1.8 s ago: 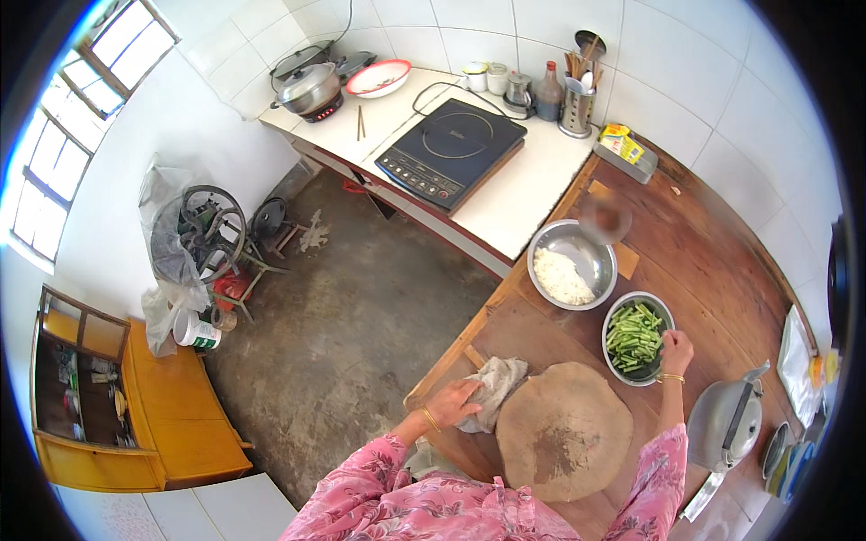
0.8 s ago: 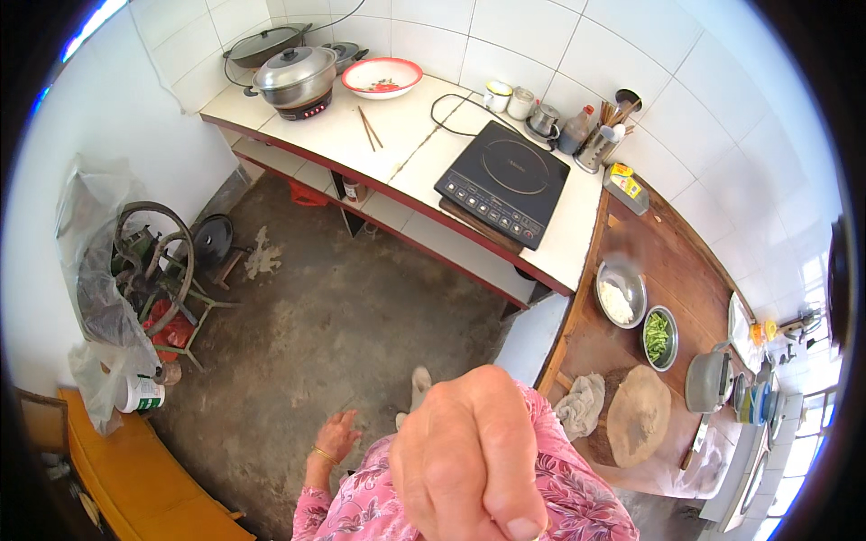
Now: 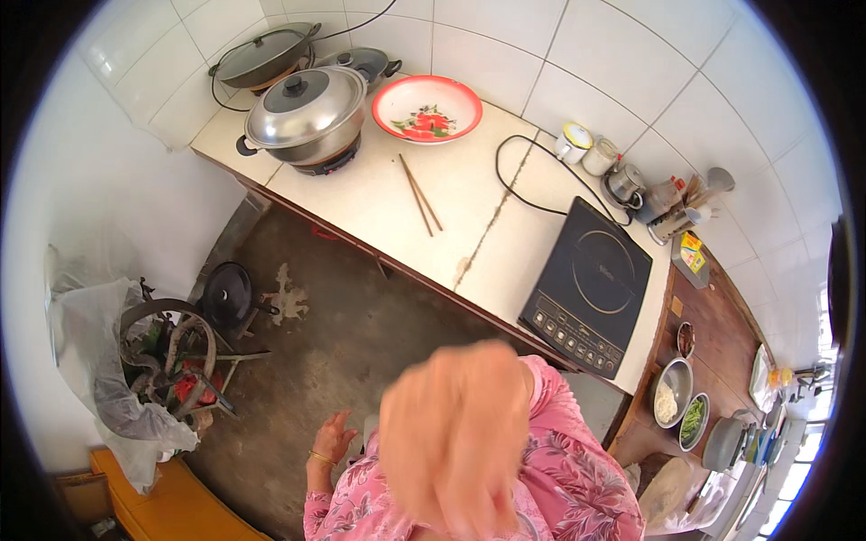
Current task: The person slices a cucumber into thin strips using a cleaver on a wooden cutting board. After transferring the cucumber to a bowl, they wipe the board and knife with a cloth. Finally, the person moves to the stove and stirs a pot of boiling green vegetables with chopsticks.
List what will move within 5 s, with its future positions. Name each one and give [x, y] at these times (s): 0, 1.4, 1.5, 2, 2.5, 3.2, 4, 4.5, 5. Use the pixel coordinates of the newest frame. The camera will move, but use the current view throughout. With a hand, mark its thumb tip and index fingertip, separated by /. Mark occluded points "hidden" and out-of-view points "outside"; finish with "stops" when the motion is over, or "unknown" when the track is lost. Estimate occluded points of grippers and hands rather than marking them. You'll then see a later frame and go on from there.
pair of wooden chopsticks: [419, 195] [457, 162] [444, 161] [420, 154] [418, 153] [296, 102] [354, 125] [347, 85] [342, 99]
steel pot lid with black knob: [303, 103] [303, 103] [303, 103] [311, 93] [257, 66] [242, 145] [239, 124] stops
left hand: [354, 431]/[348, 411] [322, 149]/[333, 135] [343, 154]/[352, 142] [309, 92]/[312, 79] [245, 62]/[247, 59] [239, 146]/[236, 145] [230, 197]/[231, 185] [240, 239]/[244, 225] [249, 245]/[254, 232]
right hand: [515, 521]/[473, 524] [460, 155]/[462, 150] [445, 152]/[446, 146] [425, 145]/[426, 140] [436, 146]/[435, 144] [308, 80]/[308, 79] [350, 107]/[350, 117] [334, 70]/[333, 73] [328, 83]/[328, 87]

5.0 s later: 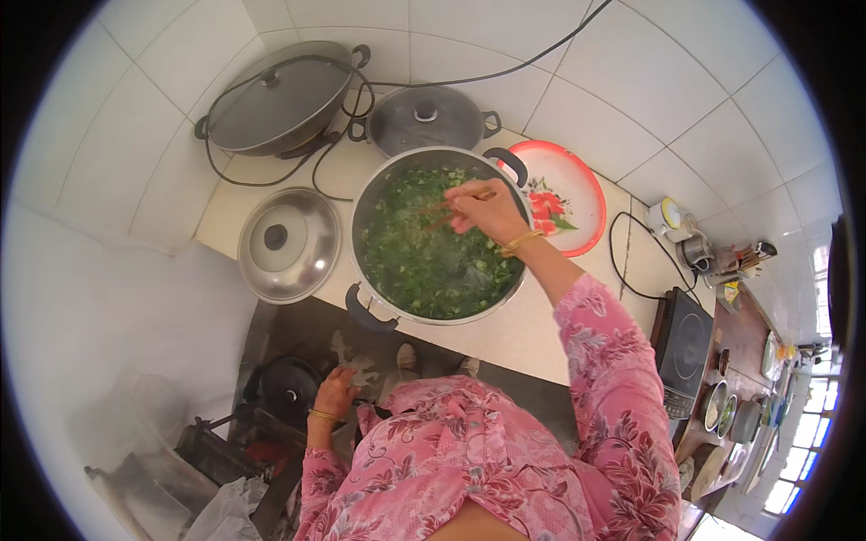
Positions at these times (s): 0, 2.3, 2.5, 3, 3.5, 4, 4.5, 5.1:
pair of wooden chopsticks: [457, 204] [434, 168] [467, 149] [545, 226] [504, 190] [433, 233] [549, 216] [468, 244]
left hand: [356, 391]/[354, 372] [363, 402]/[360, 384] [363, 403]/[361, 385] [370, 393]/[372, 375] [365, 396]/[367, 380] [369, 403]/[369, 386] stops
right hand: [457, 198]/[448, 197] [445, 149]/[438, 151] [473, 137]/[466, 139] [557, 212]/[545, 213] [509, 181]/[500, 176] [439, 221]/[429, 220] [553, 211]/[542, 208] [481, 235]/[466, 231]

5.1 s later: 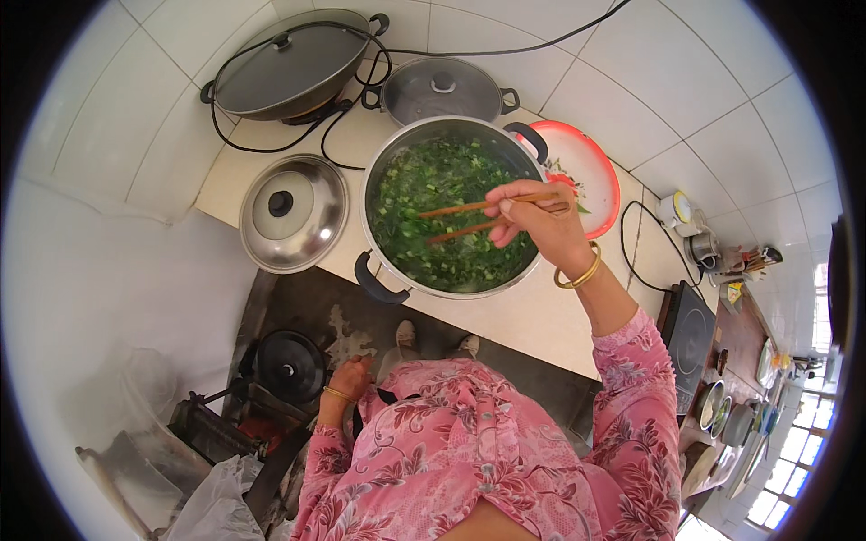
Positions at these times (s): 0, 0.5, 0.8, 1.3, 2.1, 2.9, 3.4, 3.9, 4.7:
pair of wooden chopsticks: [490, 214] [523, 236] [560, 200] [460, 159] [567, 187] [469, 184] [510, 228] [551, 177] [498, 191]
left hand: [371, 379]/[371, 361] [374, 378]/[375, 361] [374, 371]/[376, 354] [368, 378]/[368, 362] [380, 375]/[382, 356] [372, 374]/[375, 357] [379, 374]/[384, 355] [383, 371]/[388, 352] [378, 377]/[382, 358]
right hand: [504, 205]/[489, 201] [530, 227]/[519, 224] [566, 192]/[554, 188] [474, 149]/[462, 146] [574, 184]/[562, 178] [474, 176]/[461, 173] [514, 221]/[504, 222] [554, 171]/[544, 166] [504, 182]/[494, 179]

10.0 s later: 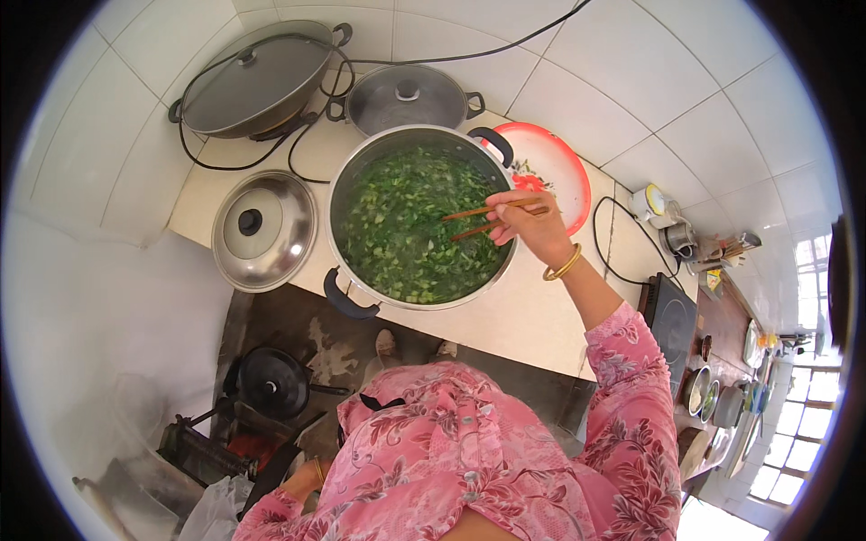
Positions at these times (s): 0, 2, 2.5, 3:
pair of wooden chopsticks: [494, 216] [499, 198] [432, 212] [542, 222]
right hand: [500, 206]/[487, 203] [505, 187]/[495, 185] [440, 202]/[430, 199] [560, 211]/[546, 203]

